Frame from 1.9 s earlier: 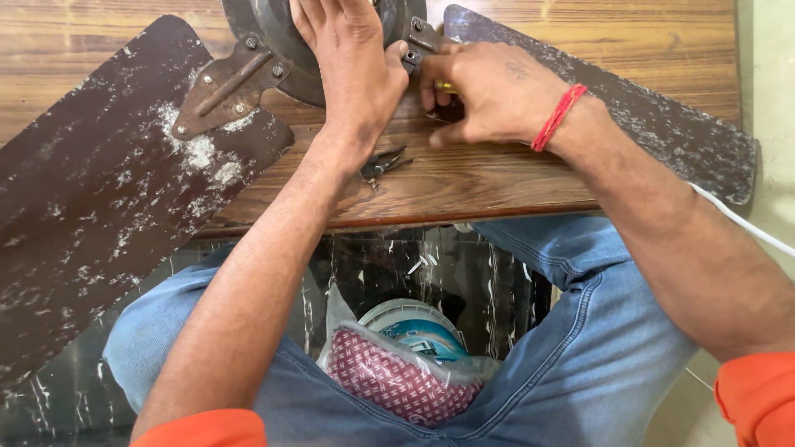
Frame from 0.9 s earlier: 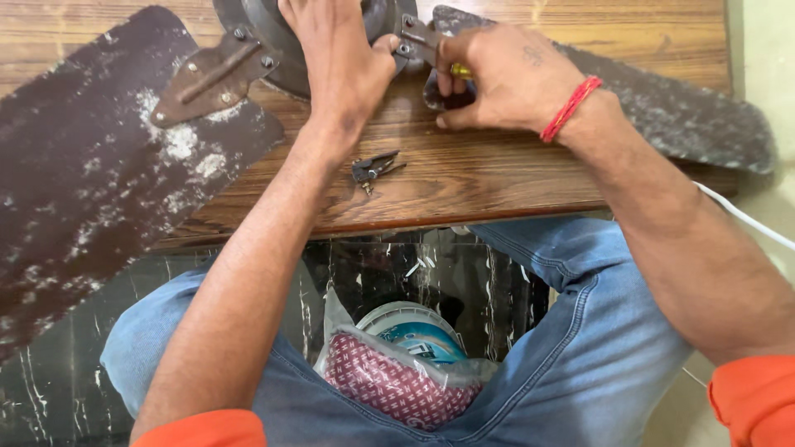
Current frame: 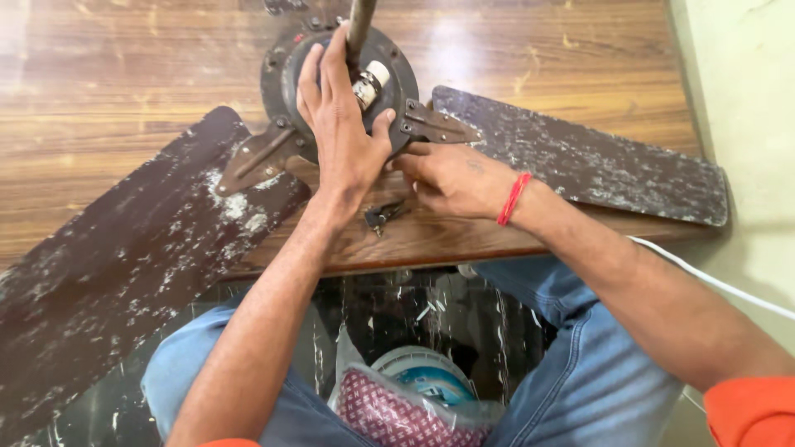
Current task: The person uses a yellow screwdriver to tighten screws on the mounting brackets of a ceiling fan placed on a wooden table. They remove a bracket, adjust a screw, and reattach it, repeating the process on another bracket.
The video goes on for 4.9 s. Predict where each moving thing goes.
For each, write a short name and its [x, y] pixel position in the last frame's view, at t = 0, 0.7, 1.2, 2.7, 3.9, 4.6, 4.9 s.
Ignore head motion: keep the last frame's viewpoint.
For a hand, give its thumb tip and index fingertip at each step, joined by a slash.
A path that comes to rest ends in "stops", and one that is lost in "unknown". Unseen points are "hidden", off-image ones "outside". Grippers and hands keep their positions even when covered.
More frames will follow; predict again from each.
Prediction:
brown three-blade ceiling fan: [340, 94] [344, 85] [348, 83] [346, 95] [315, 97] stops
dark metal shackle bracket: [384, 214] [384, 214] [388, 212] [381, 199] outside outside outside
left hand: [386, 112]/[340, 32] [380, 106]/[337, 23] [382, 114]/[332, 25] [385, 48]/outside outside outside outside
right hand: [420, 190]/[397, 170] [412, 184]/[396, 166] [400, 219]/[384, 197] [393, 214]/[374, 188] outside outside outside

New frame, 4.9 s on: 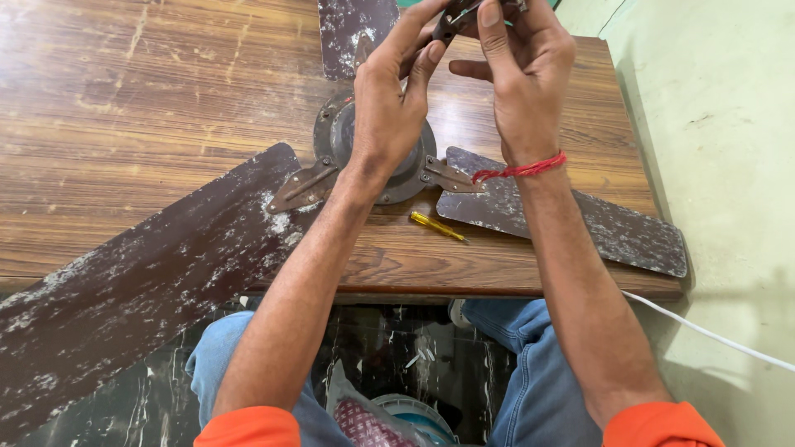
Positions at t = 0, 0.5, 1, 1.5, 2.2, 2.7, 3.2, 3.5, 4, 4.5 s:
dark metal shackle bracket: [462, 14] [459, 19] [452, 25] stops
steel bolt: hidden hidden hidden hidden hidden hidden hidden hidden [482, 33] [461, 55]
right hand: [488, 8]/outside [476, 15]/outside [477, 14]/[467, 6] [460, 19]/[454, 6] [473, 19]/[468, 2] [484, 19]/outside [482, 27]/[504, 0] [483, 30]/[503, 6] [481, 41]/[503, 24] [454, 63]/[475, 61]

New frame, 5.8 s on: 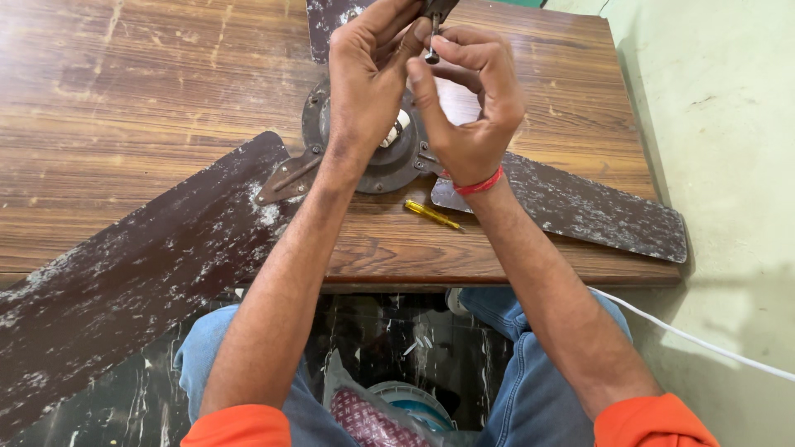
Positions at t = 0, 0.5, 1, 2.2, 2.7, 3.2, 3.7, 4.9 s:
steel bolt: [434, 41] [441, 34] [439, 27] [433, 24] [433, 27] [435, 29] stops
right hand: [417, 65]/[438, 49] [434, 53]/[449, 46] [434, 44]/[448, 33] [428, 37]/[441, 31] [425, 39]/[438, 30] [420, 35]/[438, 26] [421, 37]/[443, 51] [422, 35]/[430, 63]

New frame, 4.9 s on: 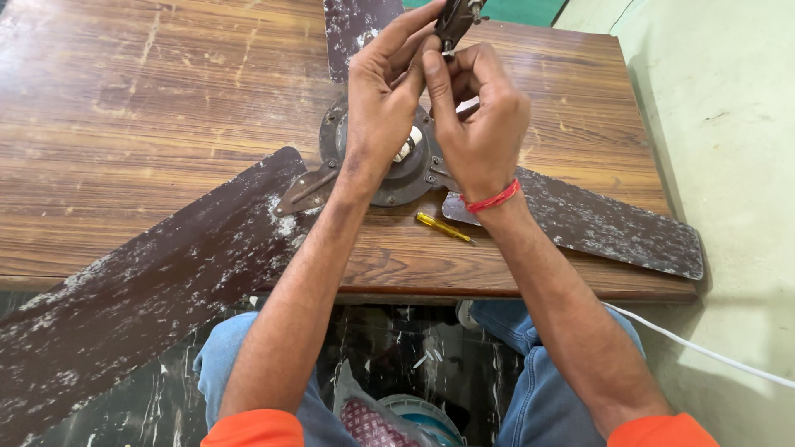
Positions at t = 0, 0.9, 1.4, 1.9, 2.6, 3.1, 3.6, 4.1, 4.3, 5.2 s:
right hand: [432, 54]/[440, 79] [446, 50]/[441, 81] [446, 51]/[446, 78] [441, 54]/[446, 83] [443, 48]/[446, 69] [447, 51]/[447, 69] [444, 51]/[446, 77] [452, 50]/[451, 74] [446, 56]/[456, 72] [447, 46]/[442, 67]

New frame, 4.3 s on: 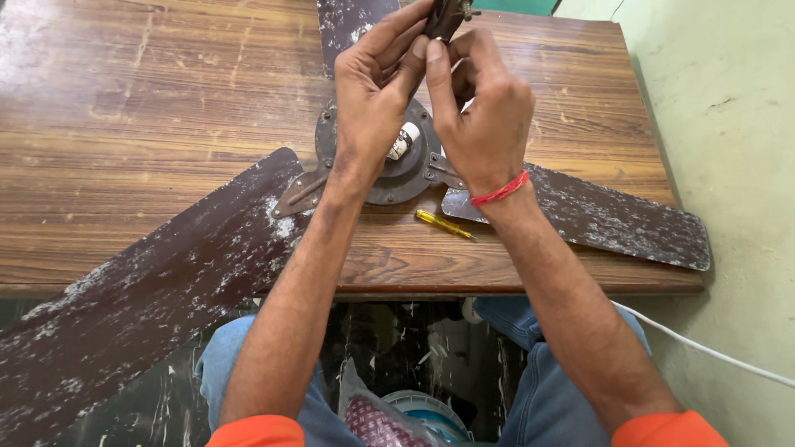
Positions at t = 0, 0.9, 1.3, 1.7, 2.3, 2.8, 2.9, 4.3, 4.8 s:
right hand: [437, 50]/[448, 66] [437, 40]/[433, 61] [432, 38]/[438, 64] [430, 44]/[444, 73] [430, 39]/[431, 70] [438, 43]/[425, 81] [436, 42]/[429, 75] [429, 46]/[442, 66] [430, 46]/[444, 69]

